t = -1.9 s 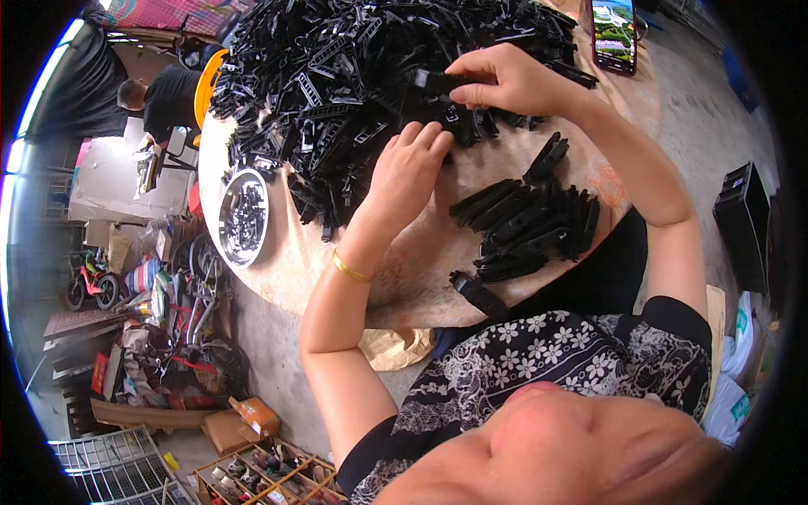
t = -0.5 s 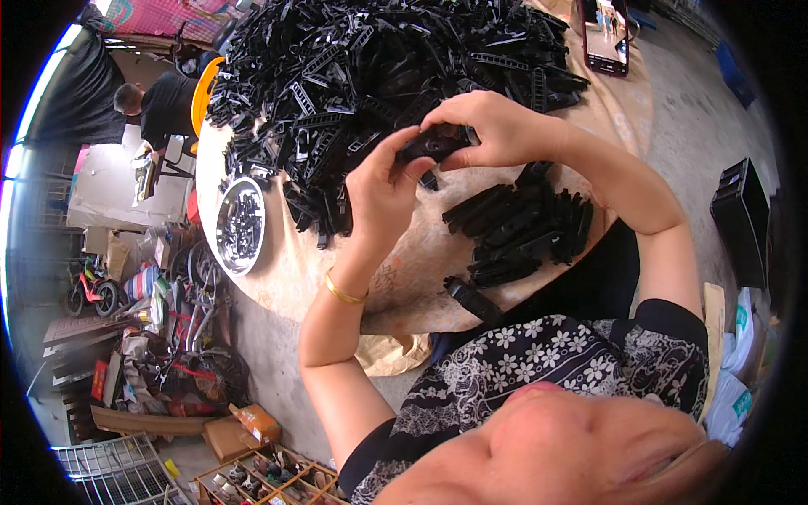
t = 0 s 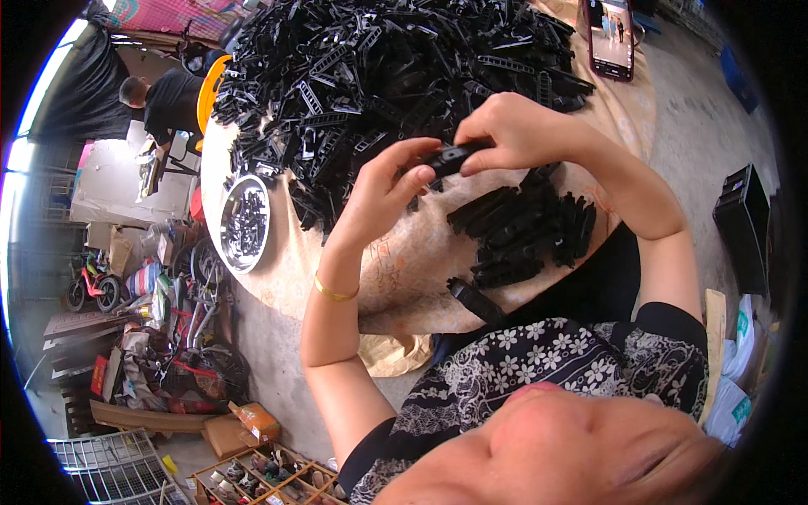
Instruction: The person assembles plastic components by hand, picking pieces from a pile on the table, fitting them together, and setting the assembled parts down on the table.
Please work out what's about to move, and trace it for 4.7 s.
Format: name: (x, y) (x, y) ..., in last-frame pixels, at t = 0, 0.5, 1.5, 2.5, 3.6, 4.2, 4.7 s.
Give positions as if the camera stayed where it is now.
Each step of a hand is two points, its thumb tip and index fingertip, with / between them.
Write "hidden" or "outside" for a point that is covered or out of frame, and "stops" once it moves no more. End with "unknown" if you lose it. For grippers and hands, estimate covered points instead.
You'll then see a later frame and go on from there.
black plastic buckle: (452, 158) (499, 172) stops
black plastic buckle: hidden hidden (431, 129) (424, 132) (495, 197) (508, 196) (508, 196)
left hand: (433, 174)/(434, 153) (425, 171)/(431, 151) (410, 137)/(417, 125) (381, 134)/(406, 125) (487, 204)/(493, 179) (434, 158)/(447, 132) (416, 137)/(405, 103)
right hand: (473, 169)/(467, 148) (448, 49)/(446, 38) (411, 39)/(400, 24) (448, 133)/(425, 114) (452, 17)/(448, 10) (447, 22)/(448, 15) (464, 74)/(451, 66)

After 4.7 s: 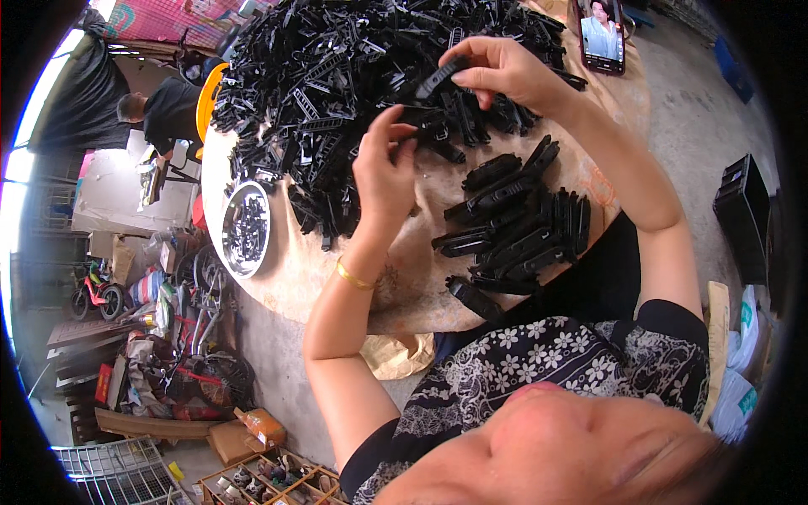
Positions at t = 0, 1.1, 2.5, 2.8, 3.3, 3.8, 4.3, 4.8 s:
black plastic buckle: (439, 78) (412, 133) (505, 241) stops
black plastic buckle: hidden hidden (481, 77) (425, 121) (423, 144) (423, 148) (435, 143) (435, 146)
left hand: (410, 140)/(397, 107) (425, 151)/(407, 122) (438, 167)/(449, 146) (411, 132)/(394, 118) (416, 144)/(415, 127) (418, 154)/(410, 126) (427, 159)/(413, 129) (430, 159)/(415, 129)
right hand: (453, 77)/(441, 70) (434, 143)/(434, 127) (483, 91)/(487, 75) (453, 136)/(431, 108) (450, 155)/(427, 132) (450, 161)/(428, 137) (442, 168)/(431, 128) (452, 165)/(431, 129)

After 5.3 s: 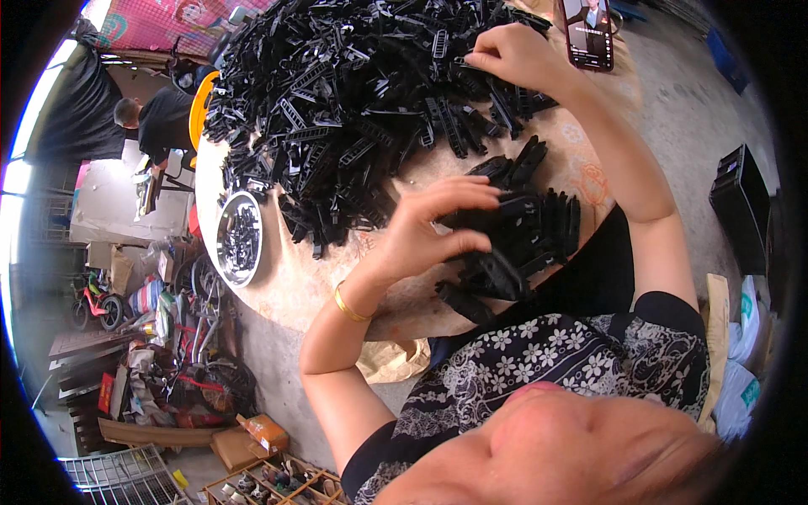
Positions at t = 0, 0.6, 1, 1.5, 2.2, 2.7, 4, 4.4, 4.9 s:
black plastic buckle: (486, 206) (500, 183) (500, 183) (500, 183) hidden hidden hidden hidden hidden
black plastic buckle: hidden (442, 125) (422, 122) (415, 139) (478, 182) (517, 176) stops
black plastic buckle: hidden hidden hidden hidden hidden (406, 121) (400, 123) (420, 133) (430, 144)
left hand: (488, 241)/(491, 205) (452, 141)/(430, 111) (416, 137)/(424, 126) (421, 151)/(412, 134) (457, 203)/(463, 168) (413, 159)/(410, 144) (415, 140)/(397, 114) (419, 147)/(404, 117) (429, 156)/(423, 130)
right hand: (466, 60)/(479, 54) (472, 85)/(473, 72) (452, 107)/(435, 99) (442, 140)/(421, 119) (450, 90)/(431, 72) (449, 133)/(439, 110) (415, 118)/(423, 120) (433, 163)/(422, 124) (441, 141)/(440, 131)

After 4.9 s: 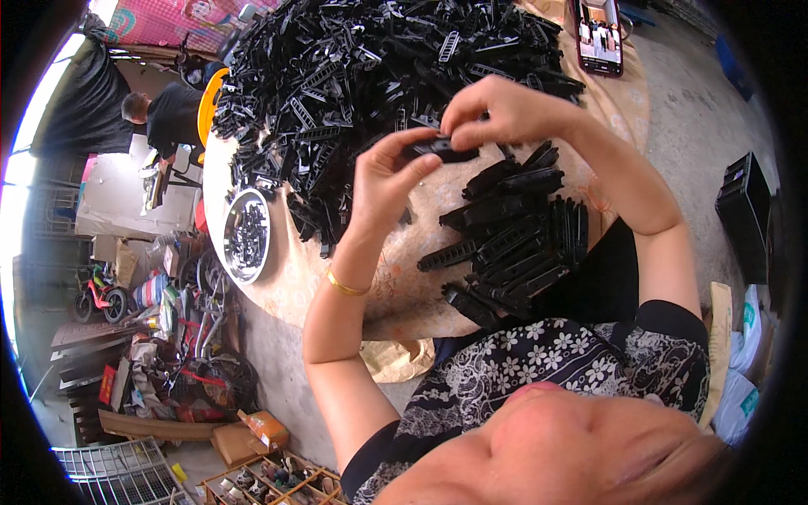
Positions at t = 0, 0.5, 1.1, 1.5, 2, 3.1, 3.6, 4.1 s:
black plastic buckle: (442, 149) (561, 179) (561, 179) (561, 179) (561, 179) hidden hidden hidden
black plastic buckle: hidden hidden (416, 103) (424, 125) (431, 122) (487, 173) stops
black plastic buckle: hidden hidden hidden hidden hidden (439, 141) (424, 128) (434, 123)
left hand: (440, 161)/(434, 133) (445, 143)/(436, 117) (417, 125)/(420, 105) (426, 138)/(412, 110) (427, 137)/(412, 109) (445, 153)/(442, 127) (428, 141)/(416, 117) (421, 137)/(408, 113)
right hand: (453, 146)/(452, 135) (426, 21)/(432, 18) (439, 82)/(418, 74) (446, 126)/(428, 115) (450, 142)/(437, 107) (462, 84)/(449, 60) (447, 120)/(436, 107) (444, 125)/(426, 90)

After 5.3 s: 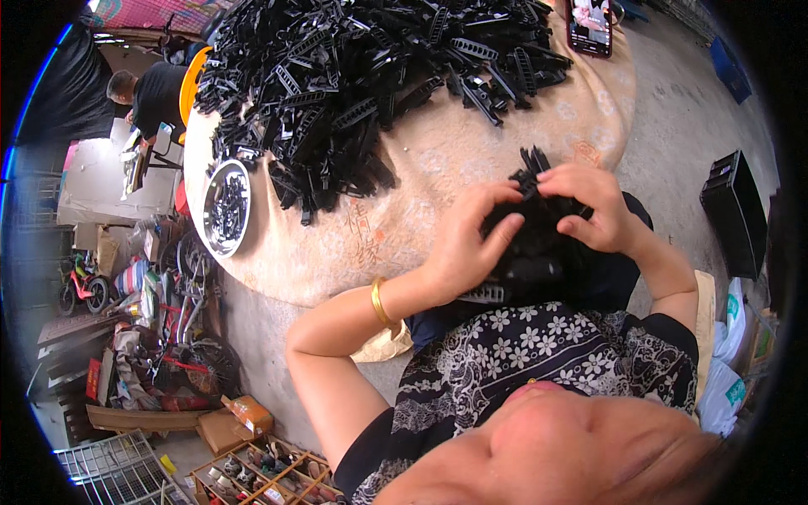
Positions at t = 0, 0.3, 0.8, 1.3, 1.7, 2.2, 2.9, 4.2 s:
black plastic buckle: hidden hidden hidden hidden hidden hidden (393, 113) (474, 229)
left hand: (515, 221)/(514, 197) (544, 319)/(557, 290) (342, 185)/(279, 149) (438, 100)/(388, 51) (359, 113)/(353, 112) (382, 115)/(353, 99) (394, 129)/(388, 101) (372, 155)/(366, 156)
right hand: (554, 231)/(548, 188) (577, 275)/(573, 263) (471, 219)/(447, 185) (449, 107)/(420, 77) (464, 118)/(445, 81) (435, 160)/(409, 149) (424, 129)/(410, 101) (502, 237)/(480, 206)

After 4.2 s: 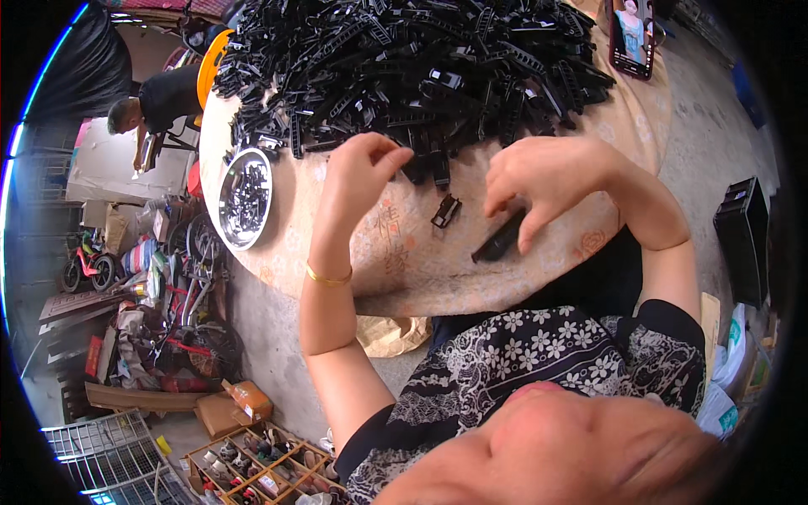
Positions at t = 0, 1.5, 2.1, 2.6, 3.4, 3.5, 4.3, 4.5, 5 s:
black plastic buckle: (500, 237) (529, 280) stops
black plastic buckle: hidden (440, 128) (459, 140) (491, 199) (511, 233) stops
black plastic buckle: hidden hidden hidden hidden hidden hidden (466, 113) (496, 64) (466, 103)
left hand: (400, 154)/(394, 154) (439, 141)/(420, 122) (446, 154)/(417, 133) (458, 226)/(429, 180) (336, 134)/(342, 118) (338, 128)/(342, 111) (449, 125)/(452, 100) (424, 154)/(443, 131) (418, 120)/(416, 112)
right hand: (525, 247)/(505, 214) (461, 143)/(447, 119) (470, 167)/(449, 122) (516, 209)/(498, 193) (469, 179)/(441, 172) (467, 181)/(447, 175) (467, 127)/(452, 89) (484, 65)/(476, 39) (489, 97)/(469, 78)

